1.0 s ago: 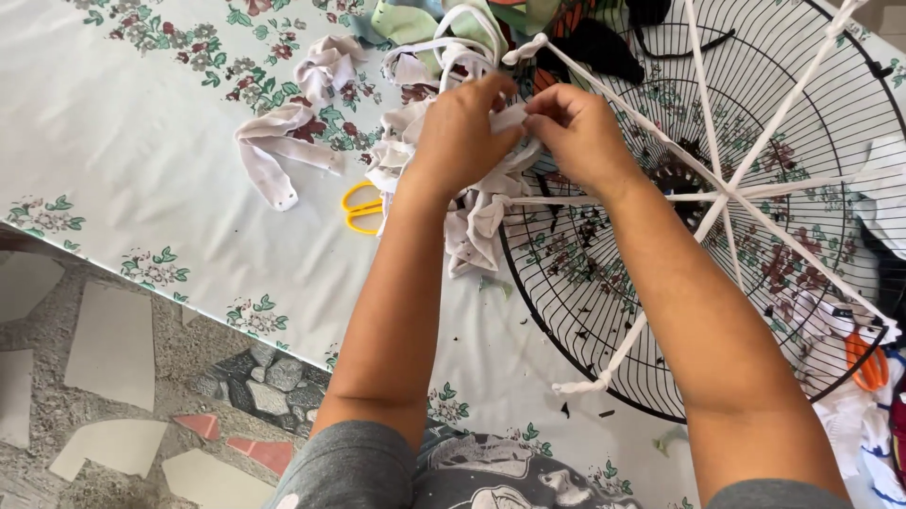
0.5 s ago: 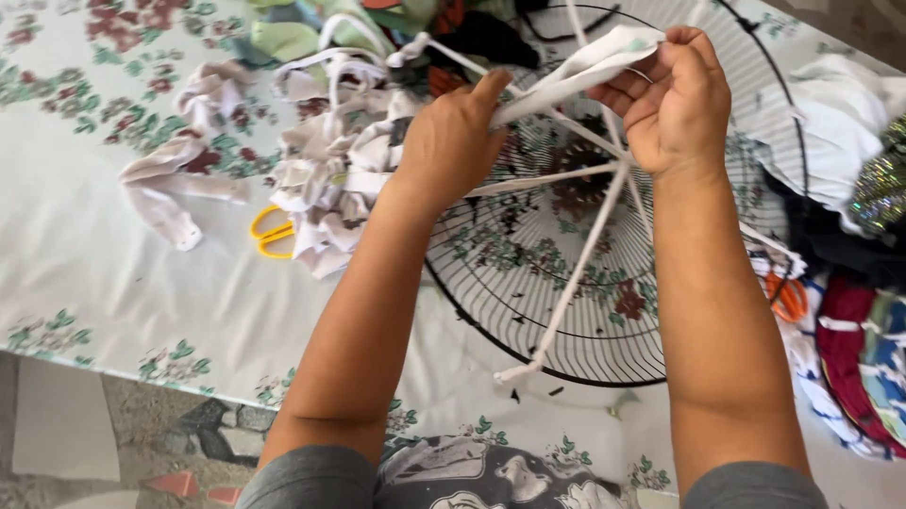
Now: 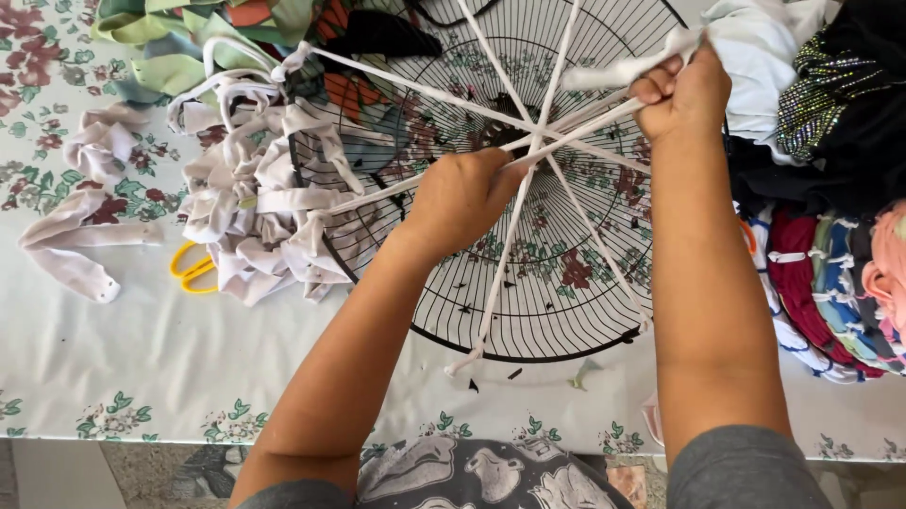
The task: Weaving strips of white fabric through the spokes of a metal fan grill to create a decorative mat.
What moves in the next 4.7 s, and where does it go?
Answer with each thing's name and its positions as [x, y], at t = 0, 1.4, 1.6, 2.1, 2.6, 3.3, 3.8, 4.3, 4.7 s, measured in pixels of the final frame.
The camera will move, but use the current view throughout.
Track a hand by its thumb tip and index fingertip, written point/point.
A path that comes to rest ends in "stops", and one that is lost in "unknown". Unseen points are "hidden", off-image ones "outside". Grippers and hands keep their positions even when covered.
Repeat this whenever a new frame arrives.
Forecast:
long white fabric strip: [602, 117] [589, 153] [594, 140] [598, 147] [575, 160] [569, 160] [580, 150] [566, 150] [567, 148]
black metal fan grill with white fabric spokes: [521, 150] [521, 150] [521, 150] [521, 150] [521, 150] [546, 128] [560, 110] [550, 108] [550, 112]
bunch of white fabric strips: [262, 198] [262, 198] [262, 198] [262, 198] [262, 198] [262, 198] [262, 198] [251, 201] [244, 211]
left hand: [525, 167]/[507, 172] [446, 312]/[459, 308] [471, 287]/[473, 285] [539, 248]/[535, 238] [434, 235]/[430, 235] [454, 265]/[436, 276] [365, 192]/[356, 118] [263, 184]/[244, 149] [406, 258]/[405, 249]
right hand: [705, 26]/[682, 41] [684, 21]/[698, 1] outside [628, 8]/outside [461, 231]/[447, 226] [458, 252]/[455, 247] [478, 255]/[470, 250] [463, 247]/[457, 243] [472, 244]/[460, 240]

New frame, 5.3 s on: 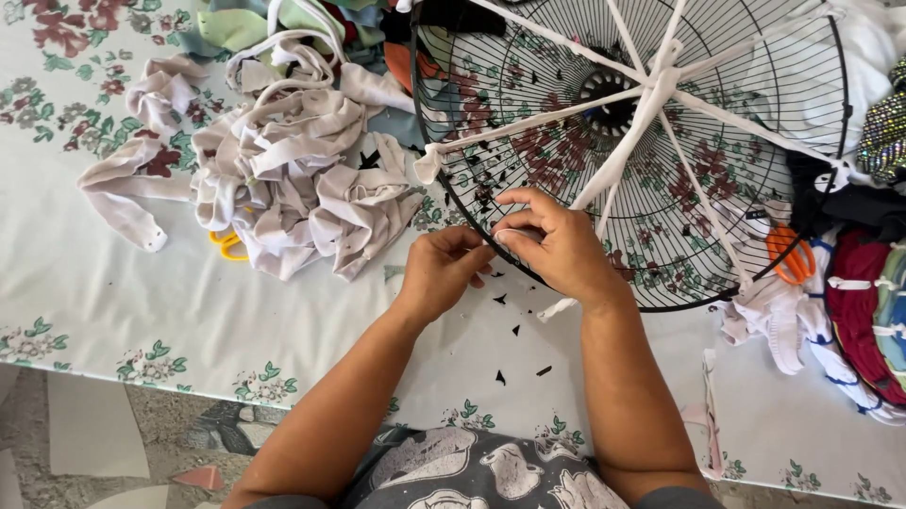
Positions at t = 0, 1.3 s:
left hand: [488, 249]/[489, 254] [511, 230]/[516, 222]
right hand: [503, 235]/[499, 197] [518, 212]/[517, 200]

